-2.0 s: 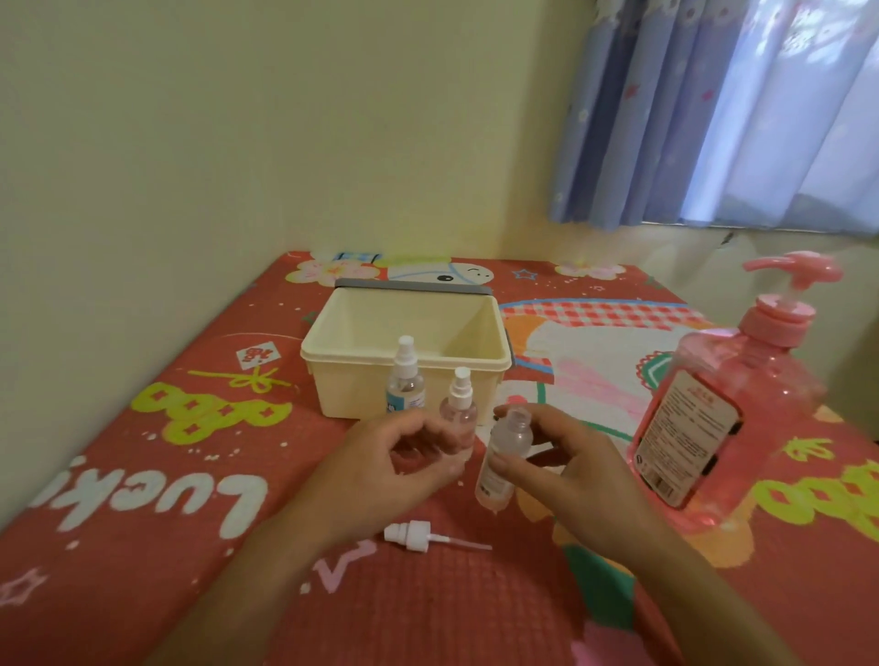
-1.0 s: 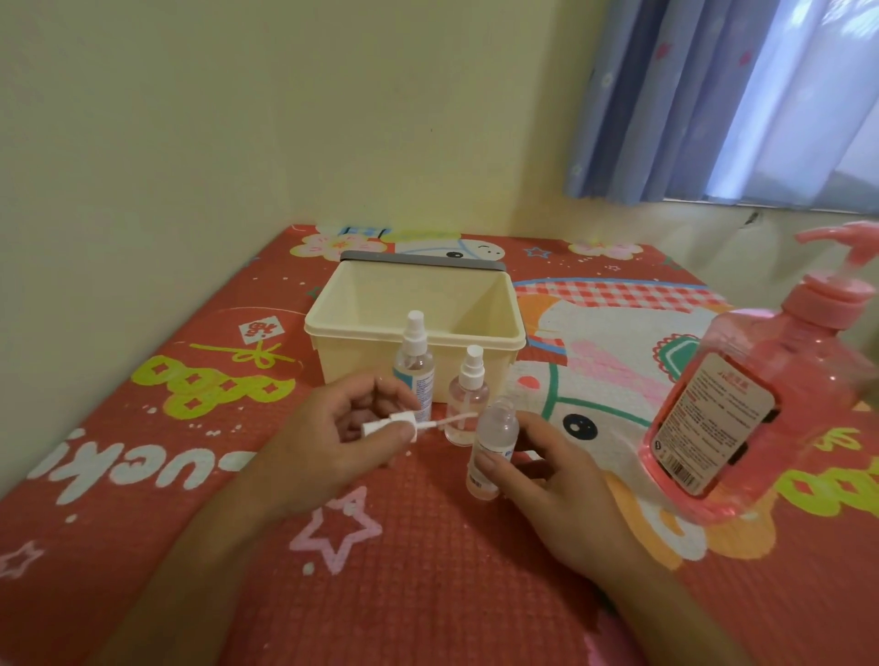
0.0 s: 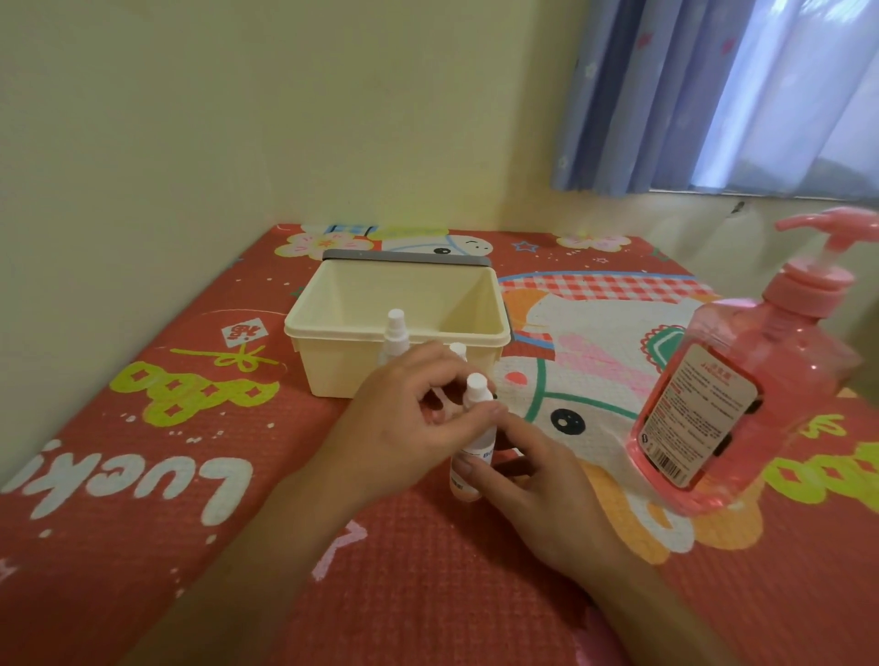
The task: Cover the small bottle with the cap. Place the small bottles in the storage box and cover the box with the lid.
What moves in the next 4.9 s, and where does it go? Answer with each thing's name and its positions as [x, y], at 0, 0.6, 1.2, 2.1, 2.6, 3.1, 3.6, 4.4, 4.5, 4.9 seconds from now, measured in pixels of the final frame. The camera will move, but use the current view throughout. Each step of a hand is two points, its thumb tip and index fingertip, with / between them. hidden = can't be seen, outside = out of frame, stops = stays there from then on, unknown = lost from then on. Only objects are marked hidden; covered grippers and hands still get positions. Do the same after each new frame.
white spray cap with tube: [477, 394] [479, 391] [476, 399] [468, 410] [466, 414] [468, 406] [468, 407] [478, 210] [446, 205] [382, 300]
small clear bottle with white label: [472, 453] [471, 454] [468, 461] [460, 449] [457, 452] [461, 465] [461, 464] [493, 273] [473, 263] [413, 309]
spray bottle with blue label: [394, 349] [394, 349] [394, 349] [394, 349] [394, 349] [394, 349] [394, 349] [389, 372] stops
left hand: [502, 402]/[491, 393] [493, 404]/[497, 393] [499, 414]/[506, 385] [519, 435]/[507, 414] [507, 425]/[509, 413] [476, 427]/[490, 390] [475, 419]/[500, 382] [408, 384]/[378, 345] [413, 390]/[383, 346] [420, 403]/[387, 359]
right hand: [458, 460]/[455, 419] [457, 461]/[451, 423] [452, 463]/[446, 428] [451, 468]/[446, 437] [448, 472]/[444, 446] [451, 471]/[444, 441] [451, 472]/[446, 446] [478, 269]/[473, 245] [453, 256]/[453, 237] [408, 321]/[413, 306]

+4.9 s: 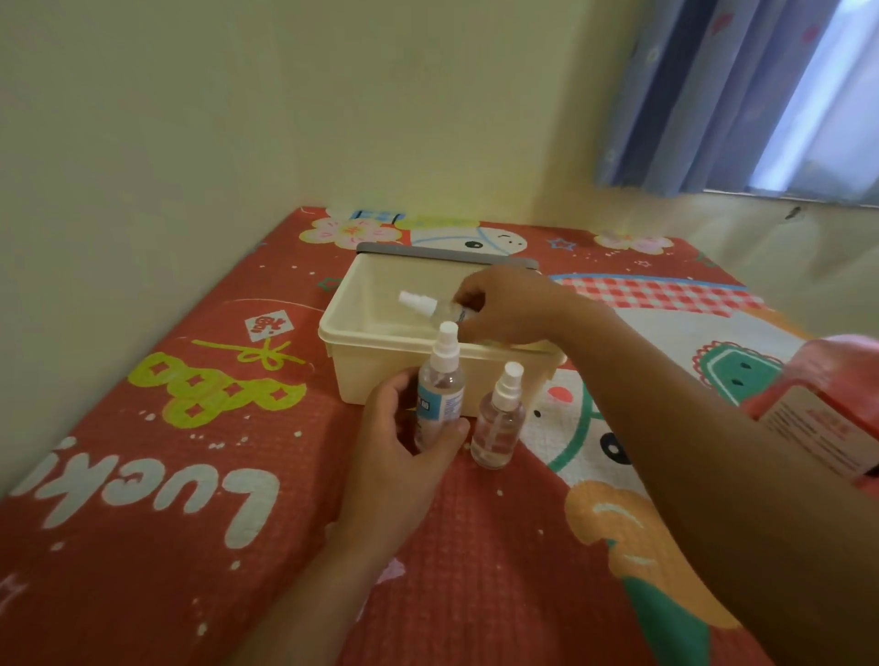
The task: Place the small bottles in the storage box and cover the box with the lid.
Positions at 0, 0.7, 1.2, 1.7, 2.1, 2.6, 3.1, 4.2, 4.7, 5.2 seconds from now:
spray bottle with blue label: [439, 395] [440, 396] [439, 395] [433, 376] [452, 270] [472, 295] [462, 335] [454, 338] stops
short clear spray bottle: [499, 424] [499, 424] [499, 424] [499, 424] [504, 420] [503, 416] [505, 406] [468, 274] [443, 307] [441, 329]
left hand: [464, 424]/[428, 371] [462, 427]/[427, 373] [467, 422]/[432, 372] [455, 402]/[428, 354] [466, 307]/[450, 241] [469, 319]/[479, 272] [450, 346]/[463, 324] [406, 288]/[411, 304] [404, 296]/[418, 312] [403, 301]/[416, 316]
right hand: [450, 329]/[454, 311] [462, 345]/[462, 354] [469, 284]/[461, 265] [534, 431]/[552, 389] [486, 447]/[511, 402] [482, 436]/[504, 396] [490, 437]/[507, 391] [456, 287]/[461, 257] [435, 318]/[436, 293] [436, 339]/[437, 318]

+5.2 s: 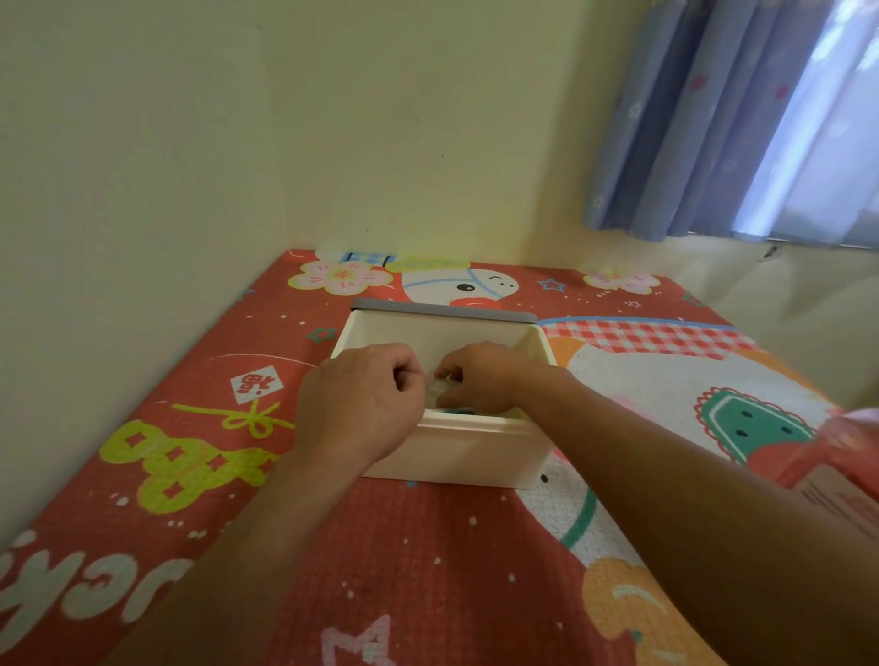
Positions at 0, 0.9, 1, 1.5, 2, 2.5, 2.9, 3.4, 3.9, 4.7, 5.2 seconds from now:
gray box lid: [444, 310] [444, 310] [444, 310] [445, 311] [446, 306] [444, 318] [445, 343] [446, 365] stops
left hand: [403, 367]/[417, 383] [395, 311]/[383, 272] [397, 309]/[373, 275] [392, 293]/[369, 300] [357, 293]/[351, 281] [337, 338]/[333, 308] [331, 385]/[325, 341] [333, 414]/[319, 360] [325, 407]/[327, 369] [350, 334]/[346, 324] [349, 333]/[347, 323]
right hand: [435, 399]/[434, 374] [523, 293]/[525, 268] [522, 306]/[540, 276] [523, 311]/[522, 313] [536, 312]/[530, 300] [550, 346]/[541, 320] [566, 392]/[563, 349] [576, 432]/[576, 381] [585, 428]/[577, 387] [557, 345]/[550, 330] [557, 352]/[547, 337]

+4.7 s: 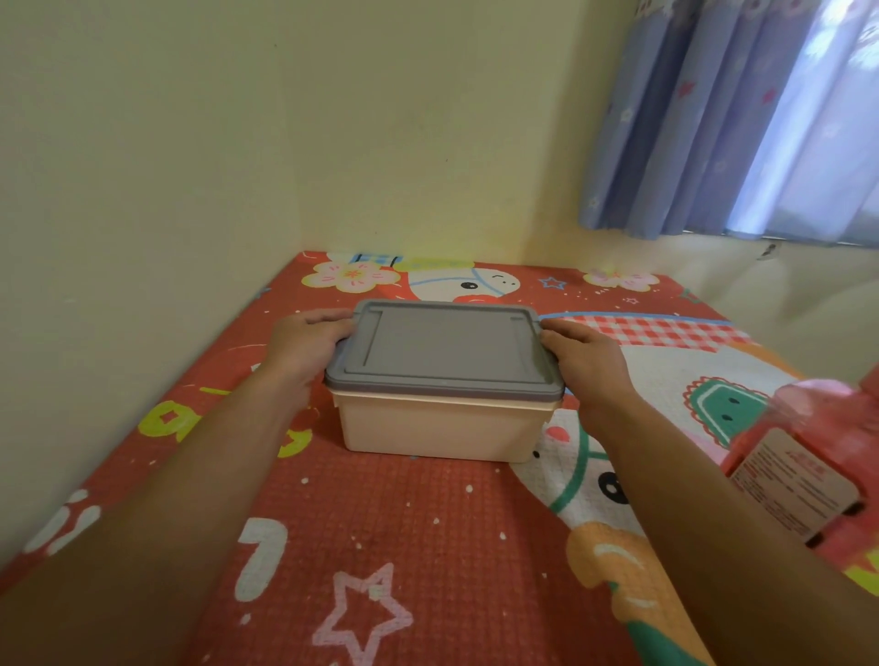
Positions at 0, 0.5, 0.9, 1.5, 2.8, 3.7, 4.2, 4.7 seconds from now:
gray box lid: [445, 346] [445, 349] [446, 350] [444, 351] [443, 352] [389, 347] [315, 344] [254, 343]
cream storage box: [444, 413] [444, 413] [444, 413] [442, 415] [441, 415] [390, 413] [321, 411] [259, 411]
left hand: [359, 322]/[355, 313] [358, 321]/[356, 312] [357, 321]/[355, 312] [317, 342]/[357, 346] [360, 359]/[344, 321] [272, 389]/[275, 405] [245, 407]/[270, 417] [223, 407]/[260, 412]
right hand: [546, 331]/[541, 318] [546, 337]/[538, 324] [547, 337]/[539, 323] [570, 355]/[531, 356] [532, 366]/[548, 330] [474, 378]/[487, 336] [391, 370]/[407, 326] [319, 373]/[340, 323]

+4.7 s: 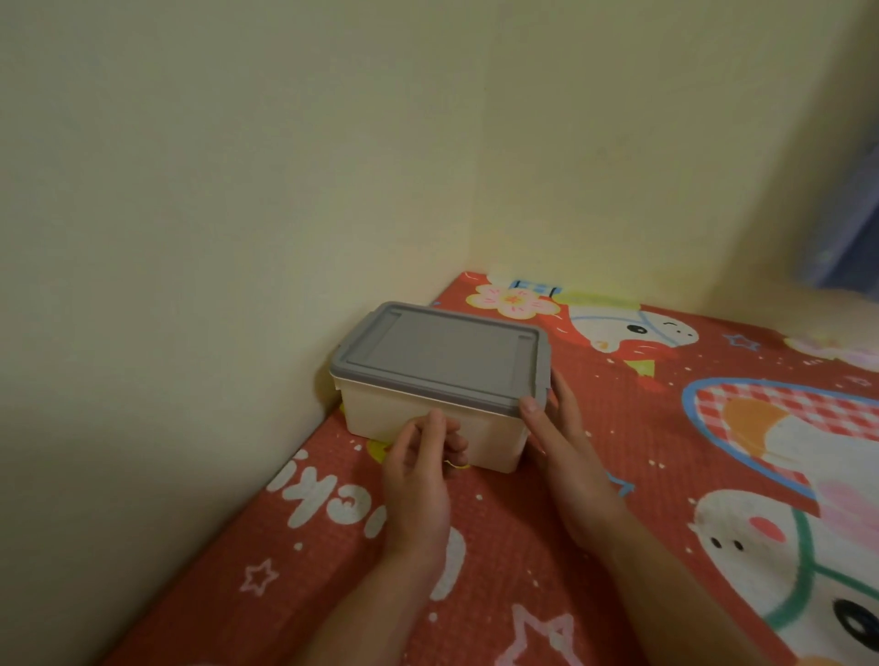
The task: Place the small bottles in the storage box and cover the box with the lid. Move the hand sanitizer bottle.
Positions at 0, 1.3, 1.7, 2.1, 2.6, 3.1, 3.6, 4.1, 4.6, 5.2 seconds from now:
gray box lid: [444, 354] [415, 345] stops
cream storage box: [434, 417] [401, 404] stops
pink hand sanitizer pump bottle: outside outside outside outside outside outside outside outside outside [827, 497]
left hand: [433, 411]/[460, 423] [450, 414]/[474, 428] [572, 445]/[572, 440] [730, 508]/[729, 484] outside outside outside outside outside [778, 554]/[781, 507]
right hand: [524, 399]/[543, 354] [522, 437]/[547, 380] [617, 500]/[637, 426] [758, 591]/[782, 500] outside outside outside outside outside [824, 583]/[866, 536]

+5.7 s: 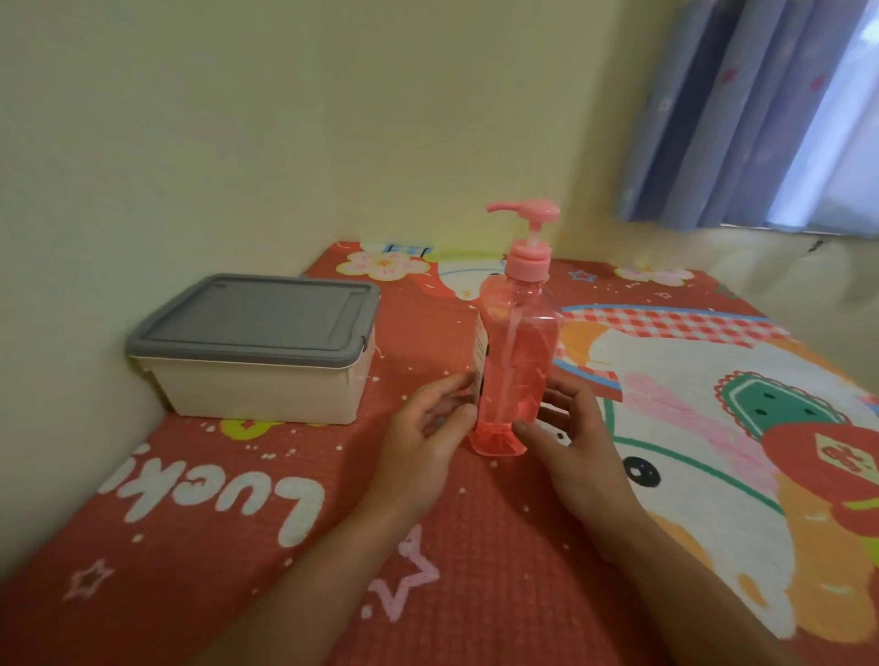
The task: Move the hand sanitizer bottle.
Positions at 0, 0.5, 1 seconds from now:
pink hand sanitizer pump bottle: [515, 357] [453, 339] [411, 327]
left hand: [475, 409]/[477, 371] [412, 400]/[419, 369] [365, 396]/[374, 371]
right hand: [512, 419]/[532, 377] [448, 400]/[468, 360] [406, 391]/[422, 352]

